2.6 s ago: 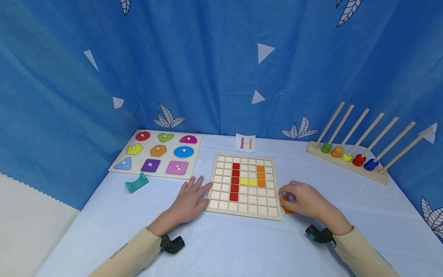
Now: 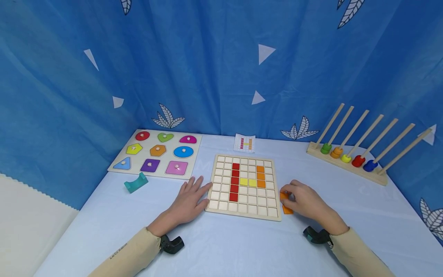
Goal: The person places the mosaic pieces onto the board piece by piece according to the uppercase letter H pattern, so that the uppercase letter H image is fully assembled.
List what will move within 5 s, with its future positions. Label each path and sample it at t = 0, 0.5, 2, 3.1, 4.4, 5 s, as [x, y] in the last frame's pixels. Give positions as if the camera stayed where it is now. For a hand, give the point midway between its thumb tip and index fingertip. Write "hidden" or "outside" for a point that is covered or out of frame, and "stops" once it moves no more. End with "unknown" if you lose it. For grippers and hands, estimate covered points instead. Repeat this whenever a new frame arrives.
orange square mosaic tile: [284, 197] [283, 195] [262, 190] stops
right hand: [282, 200] [282, 199] [259, 193] [260, 193] [277, 201] [284, 206]

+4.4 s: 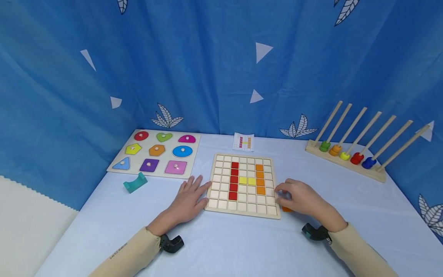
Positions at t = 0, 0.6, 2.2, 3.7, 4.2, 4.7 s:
orange square mosaic tile: [287, 209] [287, 209] [286, 206] [286, 205] [285, 204] [282, 200]
right hand: [276, 199] [283, 204] [284, 209] [284, 209] [284, 209] [280, 203]

